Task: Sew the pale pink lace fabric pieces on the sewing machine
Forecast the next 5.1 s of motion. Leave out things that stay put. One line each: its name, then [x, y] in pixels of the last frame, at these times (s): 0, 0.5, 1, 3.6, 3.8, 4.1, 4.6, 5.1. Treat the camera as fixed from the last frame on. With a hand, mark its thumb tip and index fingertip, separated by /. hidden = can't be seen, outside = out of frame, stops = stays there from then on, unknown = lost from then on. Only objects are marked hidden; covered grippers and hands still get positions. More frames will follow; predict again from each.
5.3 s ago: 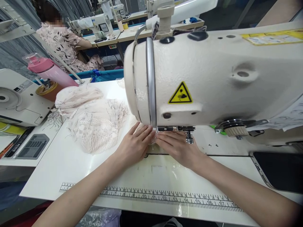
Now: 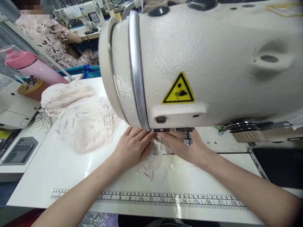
pale pink lace piece: [149, 156] [148, 156] [148, 150] [145, 143] [145, 143] [144, 139] [143, 136] [143, 136]
left hand: [152, 141]/[157, 130] [150, 142]/[157, 130] [146, 188]/[146, 174] [149, 147]/[158, 131] [146, 144]/[159, 135] [142, 143]/[155, 134] [141, 144]/[153, 131] [147, 145]/[153, 130]

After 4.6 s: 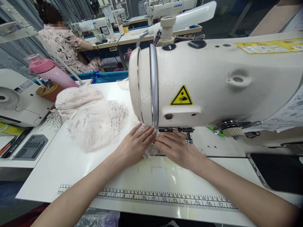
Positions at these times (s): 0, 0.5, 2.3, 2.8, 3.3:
pale pink lace piece: [148, 137] [148, 137] [149, 136] [145, 132] [145, 132]
left hand: [145, 145]/[156, 133] [151, 147]/[156, 133] [145, 142]/[155, 137] [149, 143]/[145, 149] [152, 152]/[159, 136]

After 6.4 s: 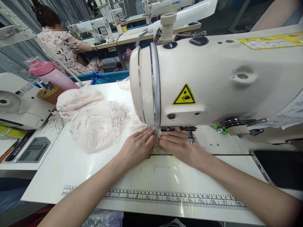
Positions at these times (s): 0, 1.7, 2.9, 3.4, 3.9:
pale pink lace piece: [145, 129] [143, 127] [141, 124] [138, 121] [137, 126]
left hand: [155, 141]/[156, 139] [157, 141]/[160, 133] [156, 139]/[158, 131] [156, 140]/[157, 129] [110, 132]/[109, 132]
right hand: [167, 140]/[162, 146] [166, 136]/[160, 129] [163, 141]/[161, 131] [170, 135]/[165, 130] unknown

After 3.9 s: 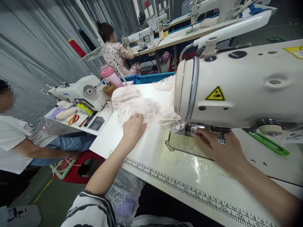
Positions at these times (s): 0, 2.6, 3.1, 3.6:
pale pink lace piece: [137, 113] [181, 149] stops
left hand: [145, 121]/[144, 121] [188, 143]/[194, 133] stops

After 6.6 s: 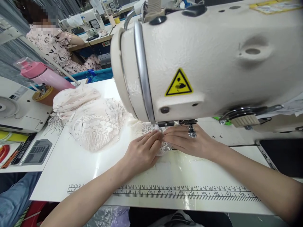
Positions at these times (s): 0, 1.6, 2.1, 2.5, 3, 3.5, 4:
pale pink lace piece: [149, 136] [147, 133] [144, 129] [144, 128] stops
left hand: [158, 146]/[163, 143] [155, 141]/[160, 129] [156, 139]/[161, 128] [152, 138]/[159, 138] [150, 140]/[157, 132] [150, 140]/[159, 129] [154, 141]/[160, 129]
right hand: [171, 136]/[168, 141] [174, 132]/[164, 134] unknown

